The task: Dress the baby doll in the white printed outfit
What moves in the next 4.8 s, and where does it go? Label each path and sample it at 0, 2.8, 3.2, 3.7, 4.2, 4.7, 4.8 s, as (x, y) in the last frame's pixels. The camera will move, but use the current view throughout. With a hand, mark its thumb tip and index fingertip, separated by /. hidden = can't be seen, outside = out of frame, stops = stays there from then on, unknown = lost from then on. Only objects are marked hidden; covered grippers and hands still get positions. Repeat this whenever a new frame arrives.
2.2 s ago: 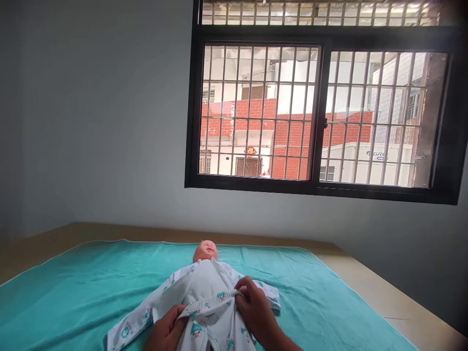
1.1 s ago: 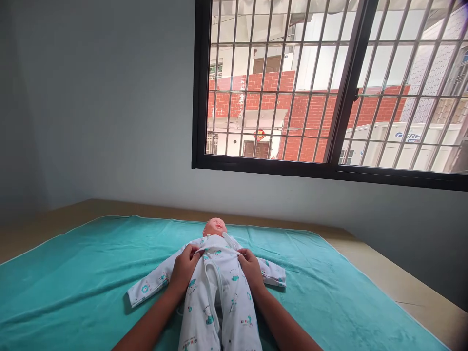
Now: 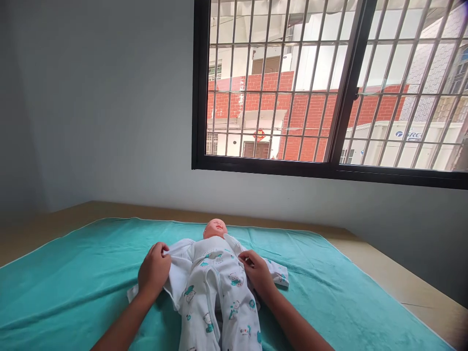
white printed baby pants: (219, 300) (225, 299) (224, 299) (224, 306) (223, 297) (223, 275) (223, 277)
right hand: (241, 259)/(239, 260) (240, 271)/(248, 265) (243, 265)/(244, 263) (239, 264)/(242, 264) (242, 265)/(242, 264) (239, 251)/(240, 255) (239, 249)/(241, 254)

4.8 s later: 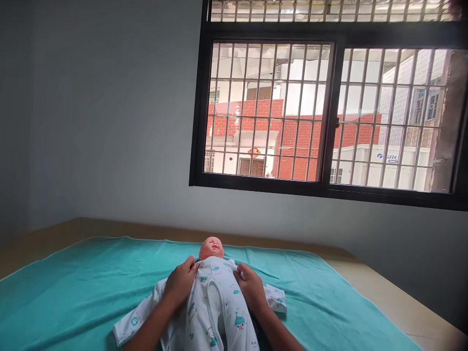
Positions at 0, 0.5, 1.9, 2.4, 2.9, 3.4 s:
white printed baby pants: (219, 304) (222, 311) (220, 320) (219, 322) stops
left hand: (197, 263)/(193, 272) (205, 260)/(201, 268) (193, 301)/(190, 295) (194, 288)/(196, 285) (190, 281)/(197, 277) (195, 277)/(196, 278)
right hand: (236, 271)/(238, 276) (239, 268)/(247, 276) (237, 295)/(241, 296) (236, 288)/(233, 288) (242, 286)/(242, 288) (231, 269)/(233, 277)

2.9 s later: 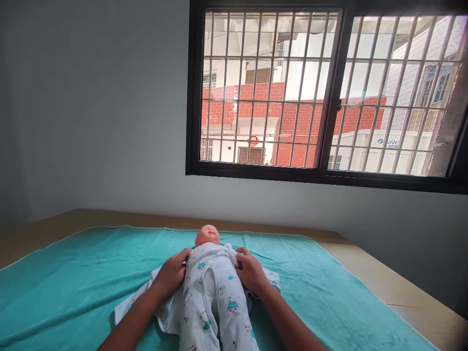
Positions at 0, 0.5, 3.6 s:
left hand: (187, 266)/(194, 262) (192, 262)/(193, 263) (231, 262)/(238, 256)
right hand: (238, 268)/(238, 271) (227, 254)/(229, 261) unknown

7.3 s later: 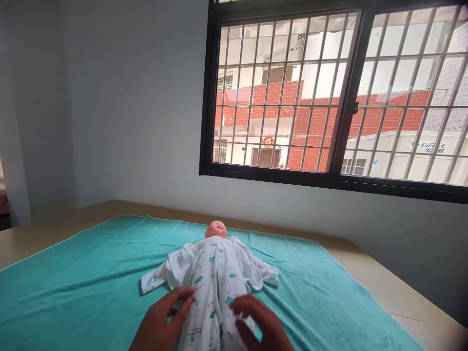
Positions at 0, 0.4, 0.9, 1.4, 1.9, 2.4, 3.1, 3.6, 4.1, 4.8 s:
white printed baby top: (183, 266) (183, 266) (186, 267) (183, 270) (212, 269) (221, 261) (217, 256) stops

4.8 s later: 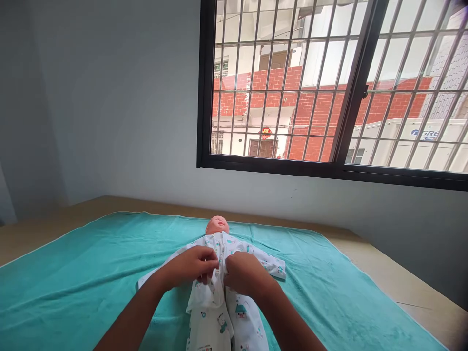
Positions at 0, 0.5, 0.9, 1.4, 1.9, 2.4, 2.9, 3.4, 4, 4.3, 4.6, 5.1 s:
white printed baby top: (222, 255) (219, 257) (221, 264) (218, 262) (222, 261) (222, 265) (223, 265) (221, 263) (220, 266) (219, 267) (218, 268) (222, 272)
left hand: (220, 264)/(216, 274) (210, 241)/(211, 235) (221, 254)/(215, 239) (214, 234)/(214, 237) (220, 228)/(222, 231) (219, 231)/(219, 233) (219, 232)/(220, 234) (221, 229)/(221, 231) (220, 231)/(220, 233) (223, 231)/(221, 232) (221, 234)/(220, 232) (219, 237)/(221, 234)
right hand: (228, 274)/(230, 275) (225, 292)/(229, 300) (223, 256)/(224, 260) (223, 234)/(226, 237) (227, 230)/(225, 234) (224, 232)/(225, 236) (228, 234)/(230, 236) (224, 234)/(222, 232) (219, 239)/(219, 237) (219, 241)/(217, 240) (219, 243)/(217, 241) (221, 246)/(218, 241)

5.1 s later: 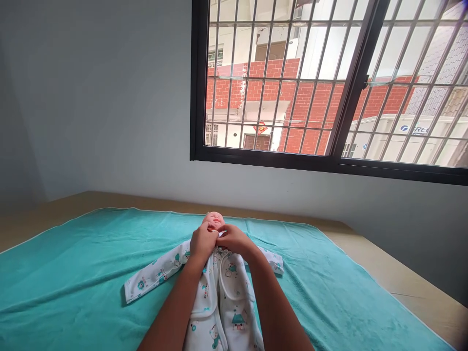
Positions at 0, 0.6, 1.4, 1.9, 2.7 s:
left hand: (214, 233)/(216, 230) (212, 232)/(213, 230) (212, 250)/(210, 251) (221, 237)/(216, 241) (221, 236)/(215, 238)
right hand: (216, 243)/(213, 237) (217, 242)/(217, 237) (229, 252)/(229, 252) (220, 240)/(222, 239) (221, 237)/(220, 240)

